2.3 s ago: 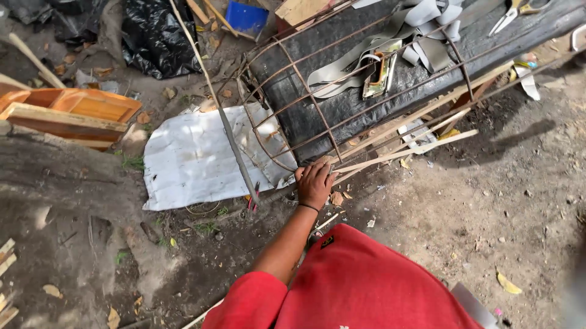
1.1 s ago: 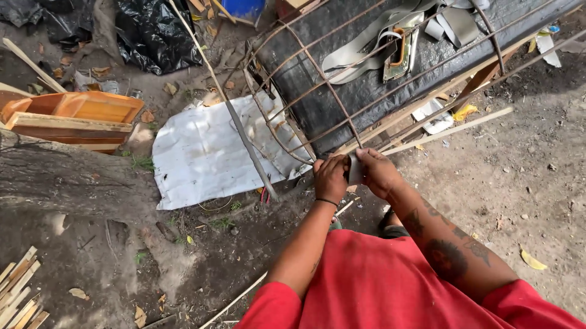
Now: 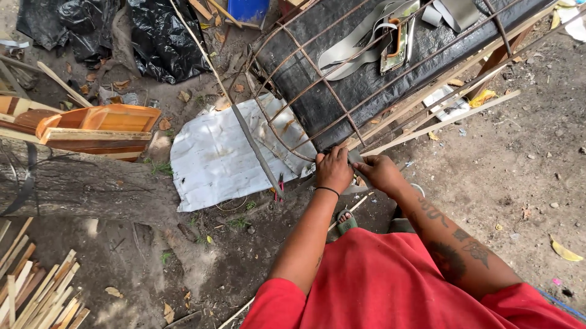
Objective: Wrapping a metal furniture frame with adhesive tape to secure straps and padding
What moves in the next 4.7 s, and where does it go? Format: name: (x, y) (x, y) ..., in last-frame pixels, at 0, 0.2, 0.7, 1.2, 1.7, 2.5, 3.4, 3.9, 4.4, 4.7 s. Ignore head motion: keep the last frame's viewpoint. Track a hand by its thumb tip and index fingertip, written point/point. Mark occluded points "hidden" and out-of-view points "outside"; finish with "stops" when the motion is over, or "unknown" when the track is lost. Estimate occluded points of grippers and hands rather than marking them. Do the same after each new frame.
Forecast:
grey webbing strap: (355, 159) (358, 174) (351, 162) (344, 151) (348, 152) (404, 222) (352, 164) (360, 158) (357, 148) (359, 186)
left hand: (354, 163)/(346, 153) (351, 164)/(347, 153) (352, 152)/(345, 158) (350, 149)/(343, 160) (346, 156)/(349, 172) (350, 164)/(350, 149) (352, 156)/(348, 156) (358, 146)/(356, 160) (364, 157)/(356, 158) (378, 231)/(365, 234)
right hand: (359, 163)/(360, 169) (363, 174)/(368, 185) (347, 146)/(345, 150) (343, 147)/(346, 145) (347, 155)/(353, 145) (444, 223)/(450, 224) (360, 163)/(359, 165) (364, 156)/(364, 161) (367, 146)/(350, 166) (356, 159)/(355, 165)

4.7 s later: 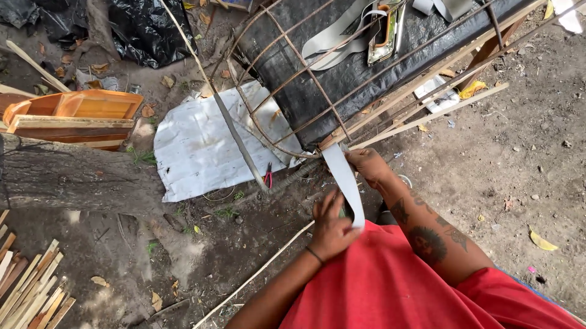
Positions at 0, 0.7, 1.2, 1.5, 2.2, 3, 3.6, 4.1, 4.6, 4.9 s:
grey webbing strap: (344, 181) (350, 160) (343, 154) (346, 153) (330, 161) (354, 170) (358, 168) (356, 172) (350, 159) (350, 157)
left hand: (361, 227)/(348, 230) (341, 161)/(346, 139) (343, 137)/(339, 154) (344, 139)/(339, 152) (357, 223)/(348, 228) (342, 217)/(346, 212) (346, 157)/(340, 145) (346, 156)/(345, 148) (342, 154)/(343, 146) (343, 155)/(344, 142)
right hand: (341, 153)/(341, 159) (349, 162)/(354, 173) (337, 140)/(339, 148) (344, 150)/(343, 155) (345, 154)/(352, 170) (367, 177)/(371, 194) (367, 178)/(373, 195) (362, 183)/(368, 200) (348, 139)/(344, 159) (347, 152)/(352, 168)

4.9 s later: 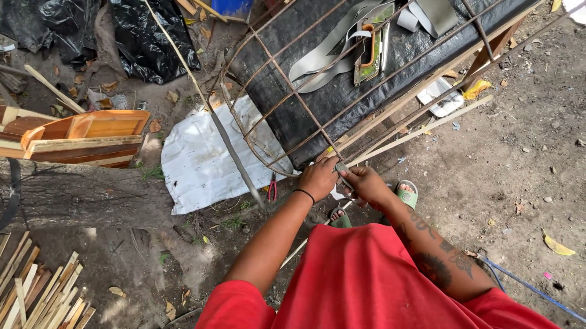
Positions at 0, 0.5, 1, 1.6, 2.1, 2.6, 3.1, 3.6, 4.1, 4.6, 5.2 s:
grey webbing strap: (342, 175) (343, 174) (340, 172) (329, 156) (351, 188) (338, 169) (345, 170) (345, 181) (327, 157) (329, 160) (340, 200)
left hand: (336, 172)/(337, 159) (341, 175)/(337, 164) (336, 177)/(335, 161) (333, 155)/(329, 168) (377, 243)/(369, 239) (329, 178)/(324, 164) (338, 171)/(336, 164) (337, 172)/(333, 161) (330, 157)/(331, 170) (347, 176)/(343, 178) (347, 262)/(359, 258)
right hand: (339, 171)/(344, 187) (347, 178)/(349, 189) (340, 178)/(345, 189) (337, 165)/(338, 168) (332, 166)/(331, 181) (334, 173)/(343, 189) (346, 171)/(358, 188) (342, 172)/(351, 187) (330, 160)/(336, 163) (335, 158)/(338, 175) (340, 166)/(344, 179)

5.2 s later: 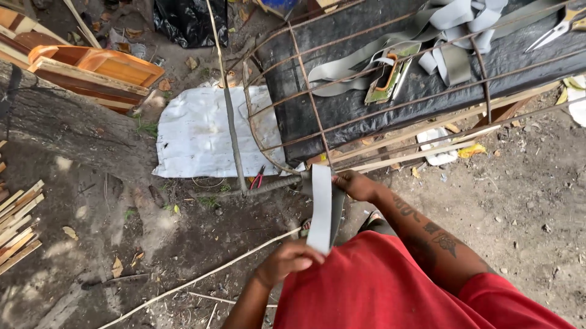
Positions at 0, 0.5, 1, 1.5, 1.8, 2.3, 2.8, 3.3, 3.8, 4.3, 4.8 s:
grey webbing strap: (320, 207) (321, 192) (336, 193) (343, 191) (341, 194) (340, 188) (343, 169) (344, 160) (350, 164) (361, 196) (343, 179)
left hand: (310, 263)/(321, 263) (293, 226)/(299, 231) (329, 181)/(331, 165) (330, 176)/(327, 174) (328, 175)/(328, 176) (350, 155)/(332, 171) (341, 165)/(336, 172) (341, 168)/(336, 167) (339, 170)/(334, 168) (339, 172)/(334, 167) (332, 168)/(335, 167)
right hand: (331, 176)/(331, 190) (330, 182)/(326, 190) (334, 183)/(345, 198) (339, 182)/(349, 198) (339, 190)/(344, 205) (337, 170)/(345, 177) (350, 176)/(346, 173) (352, 154)/(349, 161) (374, 170)/(373, 170) (379, 211)/(382, 189) (339, 180)/(337, 195)

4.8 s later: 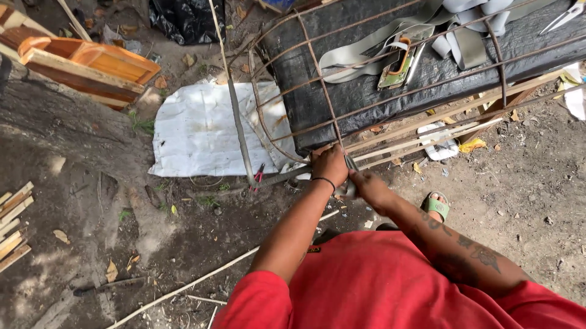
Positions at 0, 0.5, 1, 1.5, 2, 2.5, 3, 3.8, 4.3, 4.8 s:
grey webbing strap: (352, 169) (343, 179) (347, 154) (342, 167) (373, 180) (355, 168) (355, 187) (346, 150) (353, 148) (383, 205)
left hand: (340, 159)/(343, 157) (337, 171)/(338, 156) (351, 151)/(340, 158) (347, 155)/(340, 166) (343, 166)/(336, 165) (347, 166)/(336, 163) (343, 168)/(335, 147) (355, 151)/(345, 161) (357, 159)/(347, 164) (370, 224)/(366, 222)
right hand: (347, 170)/(345, 186) (336, 182)/(340, 199) (345, 153)/(347, 156) (348, 164)/(353, 162) (393, 204)/(389, 221) (352, 159)/(352, 181) (358, 186)/(360, 202) (342, 164)/(345, 164) (364, 151)/(347, 171) (346, 169)/(354, 179)

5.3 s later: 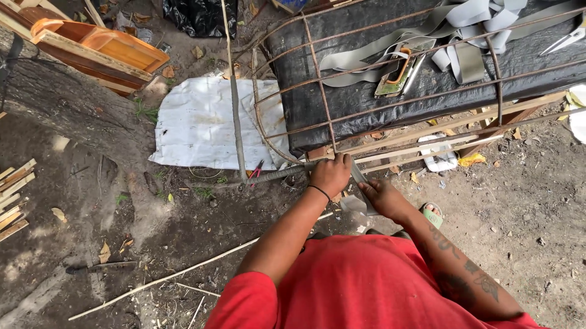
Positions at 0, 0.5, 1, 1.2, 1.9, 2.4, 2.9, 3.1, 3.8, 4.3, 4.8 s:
grey webbing strap: (361, 183) (351, 155) (353, 153) (358, 188) (360, 200) (353, 150) (354, 159) (367, 180) (361, 185) (359, 162) (364, 150)
left hand: (344, 164)/(344, 163) (359, 170)/(354, 157) (357, 182)/(359, 156) (349, 233)/(366, 220) (339, 163)/(355, 147) (359, 159)/(360, 150) (353, 197)/(370, 174) (356, 235)/(375, 236) (376, 148)/(363, 152) (362, 146)/(362, 146) (362, 150)/(366, 141)
right hand: (358, 183)/(361, 195) (345, 170)/(347, 174) (370, 147)/(341, 170) (358, 162)/(357, 170) (363, 186)/(366, 194) (353, 151)/(355, 155) (360, 151)/(351, 166) (359, 172)/(359, 175) (365, 181)/(370, 190) (357, 166)/(355, 170) (440, 134)/(437, 142)

